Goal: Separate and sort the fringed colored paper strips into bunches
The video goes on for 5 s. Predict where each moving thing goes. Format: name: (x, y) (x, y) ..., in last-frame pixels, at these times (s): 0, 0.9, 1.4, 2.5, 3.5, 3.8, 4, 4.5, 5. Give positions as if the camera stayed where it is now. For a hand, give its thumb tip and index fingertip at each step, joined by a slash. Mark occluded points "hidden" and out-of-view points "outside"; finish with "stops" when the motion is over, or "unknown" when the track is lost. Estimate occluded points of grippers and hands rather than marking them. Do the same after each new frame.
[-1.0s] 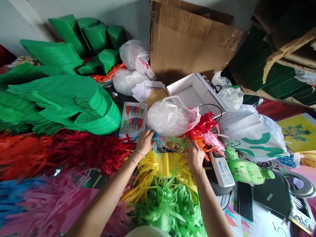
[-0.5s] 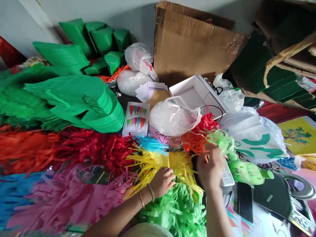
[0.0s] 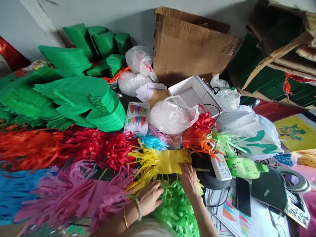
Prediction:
left hand: (162, 198)/(165, 193) (168, 171)/(171, 167) (161, 161)/(165, 159) (164, 159)/(168, 154) (158, 160)/(164, 153) (164, 164)/(170, 155) (161, 161)/(167, 156) (162, 159)/(164, 161) (158, 151)/(157, 153)
right hand: (185, 174)/(181, 165) (176, 166)/(174, 169) (176, 161)/(171, 160) (174, 154)/(176, 151) (172, 160)/(168, 156) (174, 161)/(169, 157) (173, 162)/(169, 158) (174, 160)/(170, 159) (173, 151)/(175, 154)

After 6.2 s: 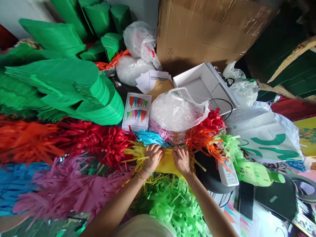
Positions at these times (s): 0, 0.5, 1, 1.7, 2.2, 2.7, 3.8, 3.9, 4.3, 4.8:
yellow fringed paper strip: (168, 161) (168, 161) (167, 162) (166, 162) (167, 161) (169, 162) outside outside (171, 229) (168, 196)
left hand: (162, 152)/(163, 153) (160, 149)/(160, 150) (164, 154)/(167, 152) (163, 151)/(162, 152) (160, 153)/(165, 153) (166, 152)/(171, 153) unknown
right hand: (175, 154)/(172, 152) (176, 149)/(176, 150) (169, 155)/(167, 155) (172, 150)/(172, 153) (173, 152)/(170, 153) (172, 156)/(171, 151) (217, 193)/(208, 179) (223, 205)/(205, 187) (171, 234)/(168, 225) (167, 204)/(162, 204)

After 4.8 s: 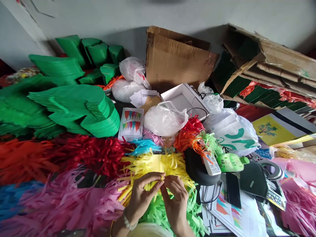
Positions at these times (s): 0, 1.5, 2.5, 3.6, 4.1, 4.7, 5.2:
yellow fringed paper strip: (163, 179) (158, 168) (167, 182) (170, 183) (176, 178) (200, 141) (200, 141)
left hand: (161, 182)/(163, 180) (157, 167)/(159, 171) (162, 184)/(166, 186) (171, 187)/(171, 196) (177, 181)/(175, 187) (158, 175)/(163, 173) (159, 176)/(163, 170)
right hand: (162, 184)/(159, 185) (175, 150)/(174, 151) (172, 185)/(169, 185) (175, 187)/(169, 189) (187, 178)/(182, 179) (184, 159)/(181, 157) (177, 165)/(176, 157)

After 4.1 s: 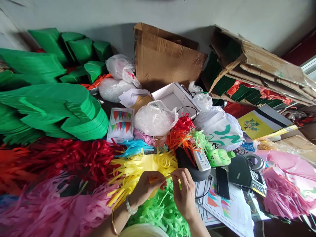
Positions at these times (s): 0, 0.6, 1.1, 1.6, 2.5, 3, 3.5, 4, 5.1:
yellow fringed paper strip: (167, 177) (190, 139) stops
left hand: (166, 181)/(165, 187) (149, 176)/(155, 173) (151, 177)/(155, 170) (151, 173)/(155, 172) (150, 169)/(149, 169) (148, 167)/(150, 166) (138, 153)/(141, 153) (151, 165)/(157, 160) (153, 164)/(157, 159)
right hand: (177, 176)/(172, 178) (175, 157)/(172, 156) (169, 164)/(168, 156) (162, 174)/(158, 174) (162, 163)/(160, 156) (161, 164)/(158, 165) (161, 156)/(162, 158) (162, 158)/(159, 155) (160, 162)/(156, 160)

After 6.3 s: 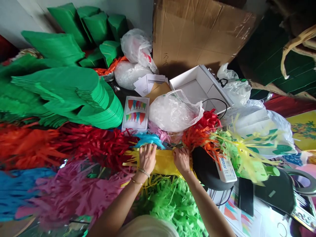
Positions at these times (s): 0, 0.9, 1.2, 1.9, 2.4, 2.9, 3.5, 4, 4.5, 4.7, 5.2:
yellow fringed paper strip: (165, 162) (166, 162) (167, 161) (166, 162) (167, 162) (167, 162) (166, 163) (166, 160) outside outside outside
left hand: (155, 154)/(160, 148) (162, 155)/(166, 156) (161, 153)/(160, 154) (160, 155)/(166, 155) (164, 153)/(167, 154) (161, 152)/(161, 153) (164, 156)/(167, 156) (156, 153)/(163, 152) outside outside outside
right hand: (176, 152)/(174, 153) (171, 158)/(168, 155) (175, 153)/(174, 154) (171, 155)/(170, 154) (170, 154)/(168, 155) (173, 150)/(174, 153) (169, 155)/(167, 157) (174, 160)/(173, 154) (184, 166)/(180, 154) (189, 233)/(181, 219) outside

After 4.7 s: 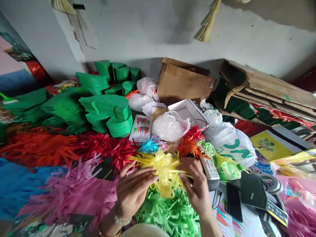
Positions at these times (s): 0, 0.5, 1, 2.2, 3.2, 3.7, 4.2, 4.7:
yellow fringed paper strip: (164, 172) (163, 200) (162, 200) (165, 166) (167, 172) stops
left hand: (147, 178)/(160, 178) (158, 200)/(162, 198) (159, 196)/(163, 196) (163, 162)/(166, 166) (164, 168)/(166, 171) (166, 169)/(168, 172) stops
right hand: (181, 172)/(177, 166) (164, 205)/(165, 208) (163, 200)/(163, 198) (171, 151)/(169, 150) (171, 170)/(172, 171) (173, 171)/(172, 171) stops

